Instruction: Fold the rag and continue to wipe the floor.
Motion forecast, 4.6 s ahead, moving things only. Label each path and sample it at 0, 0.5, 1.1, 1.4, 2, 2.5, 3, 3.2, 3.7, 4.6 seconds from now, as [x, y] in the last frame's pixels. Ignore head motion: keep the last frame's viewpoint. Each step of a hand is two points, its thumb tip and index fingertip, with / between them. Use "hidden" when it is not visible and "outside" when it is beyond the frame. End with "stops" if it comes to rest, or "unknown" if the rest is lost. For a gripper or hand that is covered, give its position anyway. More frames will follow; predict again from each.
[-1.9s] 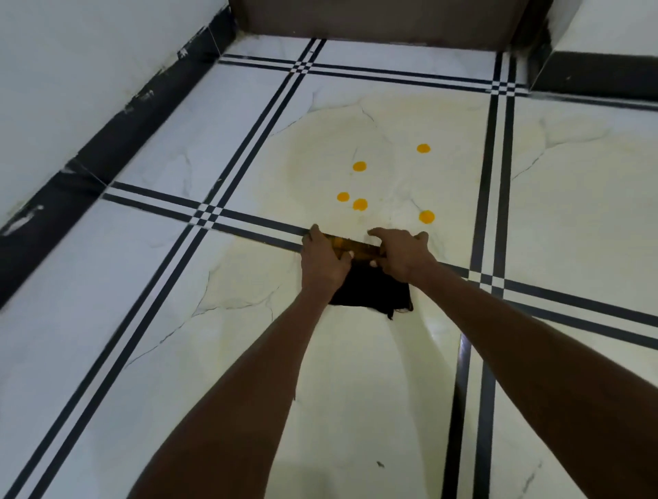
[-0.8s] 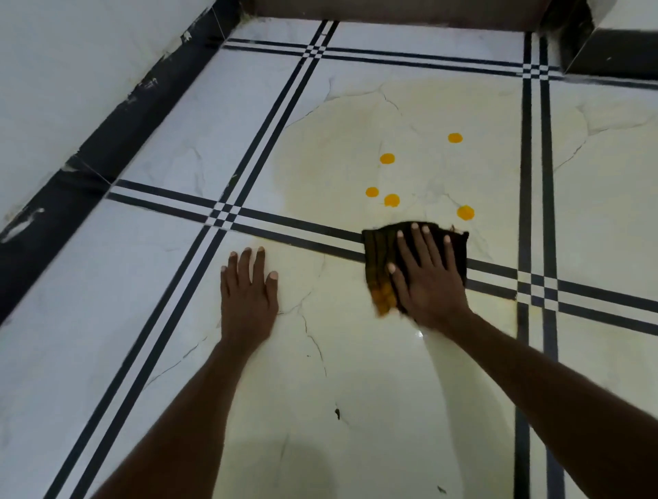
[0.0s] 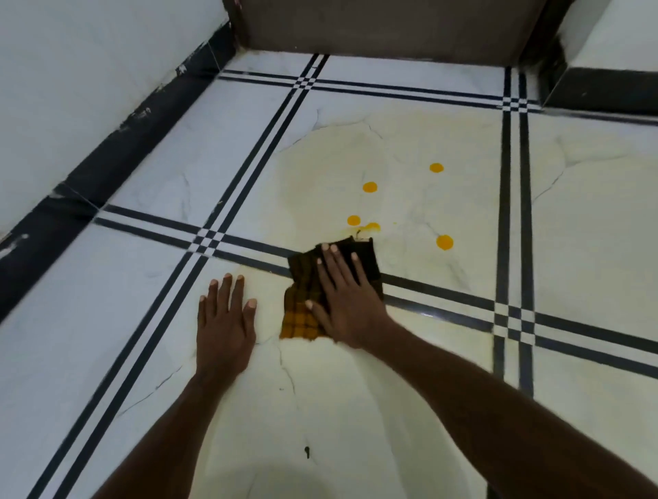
dark and orange plaid rag: [329, 288] [453, 226] [441, 167] [347, 217] [358, 247] [357, 209] [443, 173] [399, 146] [419, 152] [363, 277]
left hand: [250, 303]/[236, 279] [316, 234]/[309, 216] [308, 228]/[303, 207] [306, 227]/[301, 208] [302, 222]/[295, 208] [301, 223]/[295, 208] [304, 226]/[296, 209] stops
right hand: [311, 297]/[327, 258] [431, 224]/[459, 207] [416, 170]/[428, 153] [331, 230]/[323, 208] [346, 258]/[335, 232] [345, 218]/[338, 199] [426, 176]/[428, 157] [379, 147]/[385, 132] [396, 152]/[404, 136] [346, 295]/[331, 268]

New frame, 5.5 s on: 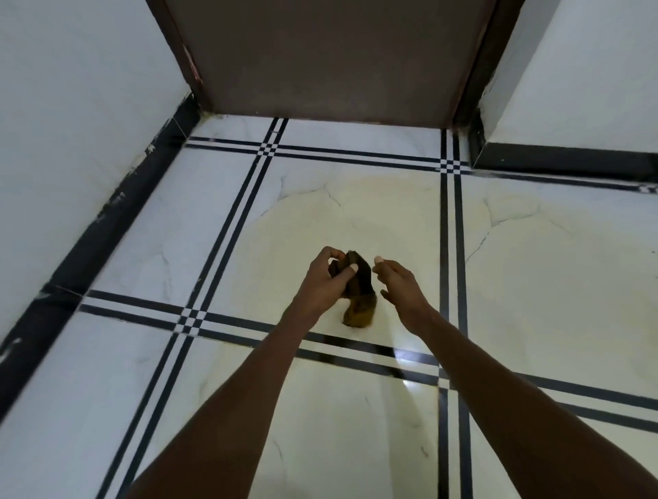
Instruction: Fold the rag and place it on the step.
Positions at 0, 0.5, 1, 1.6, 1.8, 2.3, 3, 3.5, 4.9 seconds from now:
dark and orange plaid rag: [357, 288] outside hidden hidden hidden hidden hidden hidden hidden
right hand: [376, 259]/[372, 263] outside unknown

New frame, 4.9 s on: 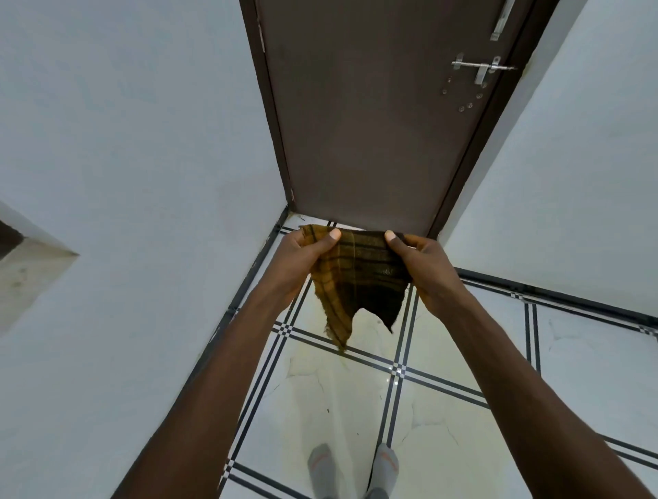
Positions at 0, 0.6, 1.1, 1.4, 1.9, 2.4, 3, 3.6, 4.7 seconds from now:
dark and orange plaid rag: [357, 276] [355, 271] [359, 276] [370, 236] [365, 288] [370, 269] [351, 267] [288, 350] hidden
left hand: [336, 235]/[337, 241] [342, 255]/[333, 231] [327, 249]/[326, 240] [324, 207]/[327, 204] [325, 235]/[325, 242] [355, 275]/[350, 241] [324, 250]/[328, 247] [237, 328]/[239, 323] unknown
right hand: [389, 233]/[383, 240] [385, 257]/[388, 231] [396, 252]/[393, 248] [418, 216]/[410, 216] [395, 257]/[401, 243] [393, 274]/[393, 251] [383, 261]/[393, 260] [315, 332]/[307, 322] unknown

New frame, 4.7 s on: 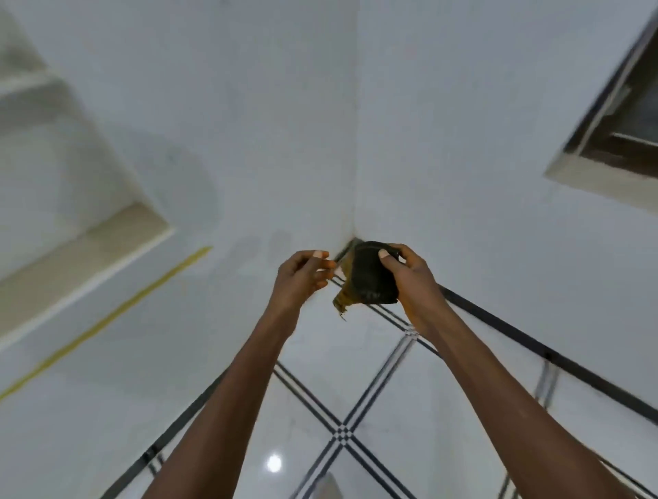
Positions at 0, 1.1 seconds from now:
dark and orange plaid rag: [370, 275] [104, 237]
left hand: [319, 255]/[328, 259] [53, 235]/[68, 238]
right hand: [381, 253]/[378, 248] [109, 216]/[119, 210]

